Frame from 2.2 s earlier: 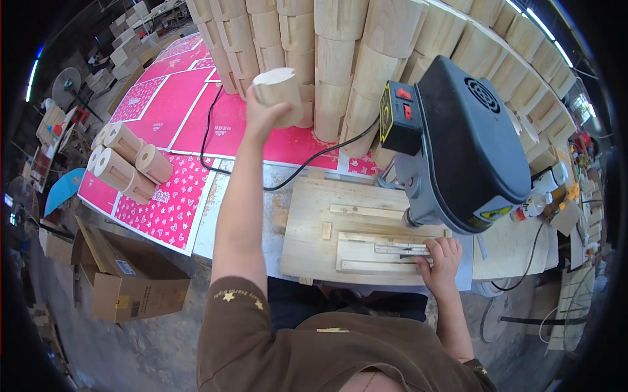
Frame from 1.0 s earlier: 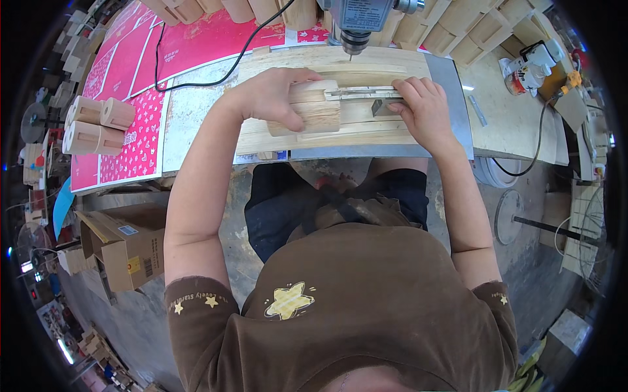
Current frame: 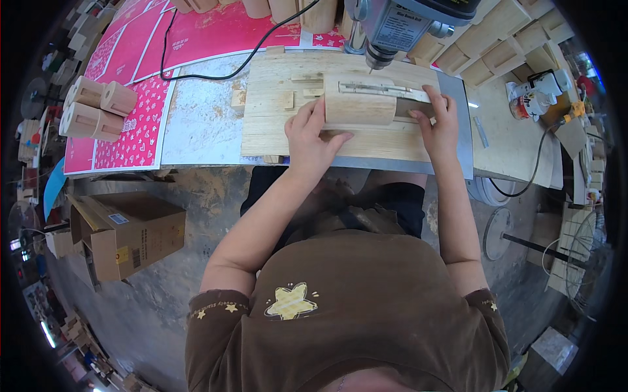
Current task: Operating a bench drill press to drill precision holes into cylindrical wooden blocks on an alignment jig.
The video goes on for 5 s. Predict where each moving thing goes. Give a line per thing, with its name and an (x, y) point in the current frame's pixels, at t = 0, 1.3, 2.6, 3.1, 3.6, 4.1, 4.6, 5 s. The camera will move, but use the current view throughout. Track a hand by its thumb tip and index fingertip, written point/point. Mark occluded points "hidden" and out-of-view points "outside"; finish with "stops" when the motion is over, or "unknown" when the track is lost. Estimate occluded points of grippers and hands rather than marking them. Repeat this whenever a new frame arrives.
cylindrical wooden block: (360, 102) (341, 92) (368, 90) (365, 95) (364, 95) (282, 122) (300, 122) (319, 120)
wooden alignment jig with metal guide: (400, 107) (388, 101) (412, 101) (410, 105) (409, 104) (378, 114) (371, 130) (376, 126)
drill press feed lever with red knob: hidden (470, 38) (447, 62) (456, 42) (449, 4) hidden hidden hidden
left hand: (345, 135)/(327, 102) (322, 120)/(313, 91) (347, 119)/(338, 89) (344, 123)/(335, 98) (345, 118)/(340, 100) (263, 143)/(252, 131) (277, 105)/(275, 120) (301, 99)/(294, 119)
right hand: (412, 112)/(422, 87) (491, 24)/(486, 27) (453, 84)/(448, 88) (473, 21)/(471, 30) (418, 86)/(424, 64) (414, 112)/(424, 97) (405, 121)/(413, 105) (404, 122)/(412, 106)

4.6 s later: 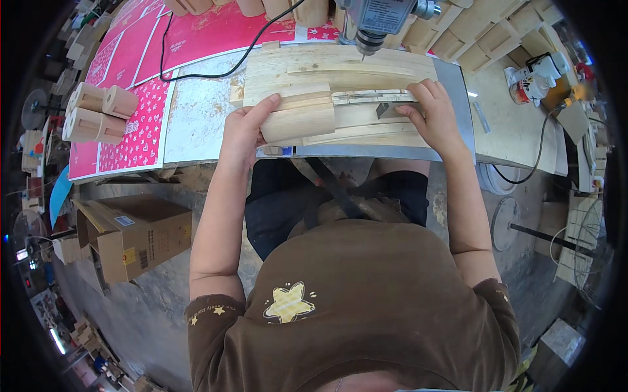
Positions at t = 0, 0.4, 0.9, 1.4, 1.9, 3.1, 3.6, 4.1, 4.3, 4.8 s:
cylindrical wooden block: (297, 113) (315, 109) (353, 76) (343, 77) (341, 79) (367, 80) (369, 78) (352, 80) (316, 96) (278, 119)
wooden alignment jig with metal guide: (368, 117) (373, 113) (394, 82) (389, 87) (389, 88) (410, 88) (413, 89) (397, 89) (376, 100) (366, 118)
drill press feed lever with red knob: hidden hidden hidden hidden (447, 40) (437, 49) (463, 4) hidden hidden hidden
left hand: (273, 96)/(273, 112) (296, 90)/(291, 110) (342, 120)/(321, 81) (326, 111)/(312, 80) (325, 110)/(310, 81) (346, 108)/(334, 80) (349, 105)/(337, 77) (330, 106)/(321, 82) (297, 122)/(287, 100) (253, 107)/(254, 118)
right hand: (402, 107)/(409, 90) (401, 108)/(407, 91) (399, 85)/(407, 60) unknown

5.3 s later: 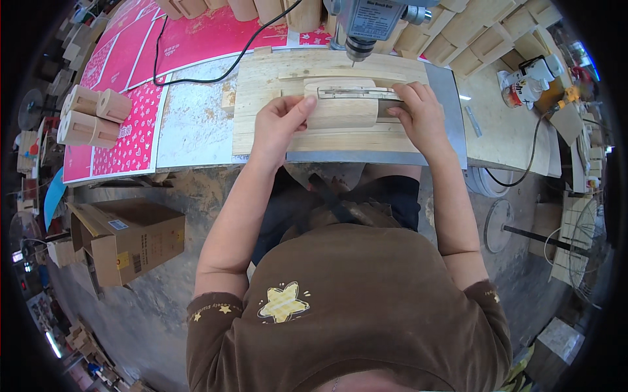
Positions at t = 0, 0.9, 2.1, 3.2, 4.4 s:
cylindrical wooden block: (341, 104) (334, 85) (353, 86) (368, 88) (96, 96)
wooden alignment jig with metal guide: (384, 111) (380, 93) (398, 95) (413, 99) (373, 131)
left hand: (312, 98)/(309, 106) (316, 116)/(300, 88) (330, 113)/(319, 86) (352, 114)/(336, 87) (90, 98)/(86, 93)

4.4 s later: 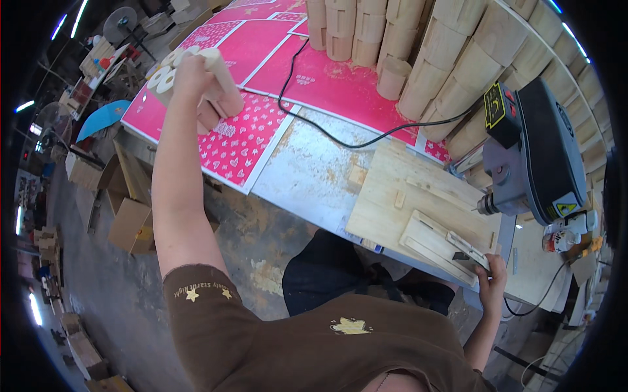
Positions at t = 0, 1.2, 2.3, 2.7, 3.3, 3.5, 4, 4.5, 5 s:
cylindrical wooden block: (392, 78) (390, 76) (422, 239) (433, 246) (453, 234) (458, 220) (440, 206) stops
wooden alignment jig with metal guide: (446, 250) (442, 249) (446, 248) (453, 252) (472, 245) (478, 233) (465, 222) stops
drill press feed lever with red knob: hidden hidden hidden hidden hidden (553, 170) (553, 170) (546, 203) (515, 212)
left hand: (207, 72)/(204, 63) (395, 88)/(375, 60) (399, 245)/(433, 218) (411, 253)/(445, 221) (426, 263)/(426, 225) (430, 244)/(430, 206) (409, 221)/(415, 194) stops
right hand: (477, 269)/(485, 259) (470, 274)/(479, 261) (475, 258)/(482, 245) (473, 257)/(480, 243) (477, 249)/(486, 233) (481, 234)/(489, 219) (495, 212)/(506, 199) (565, 201)/(558, 192) (498, 234)/(498, 229)

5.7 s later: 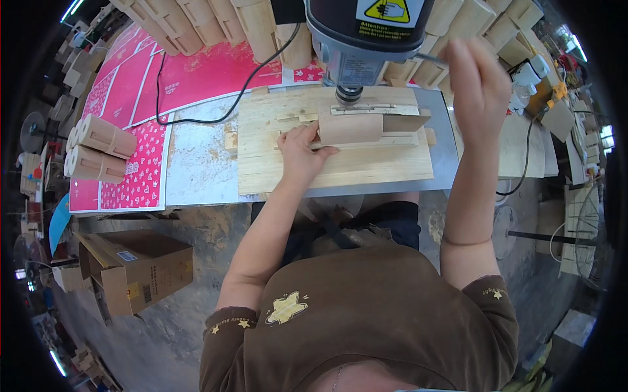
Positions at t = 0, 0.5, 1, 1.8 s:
cylindrical wooden block: (350, 122) (354, 122) (354, 122) (281, 163)
wooden alignment jig with metal guide: (391, 125) (392, 124) (395, 126) (353, 154)
drill press feed lever with red knob: (437, 61) (414, 89) (439, 10) hidden
left hand: (335, 154)/(324, 124) (337, 152)/(326, 124) (338, 151)/(326, 124) (261, 159)/(256, 168)
right hand: (448, 45)/(452, 64) (406, 119)/(403, 116) outside (389, 147)/(393, 130)

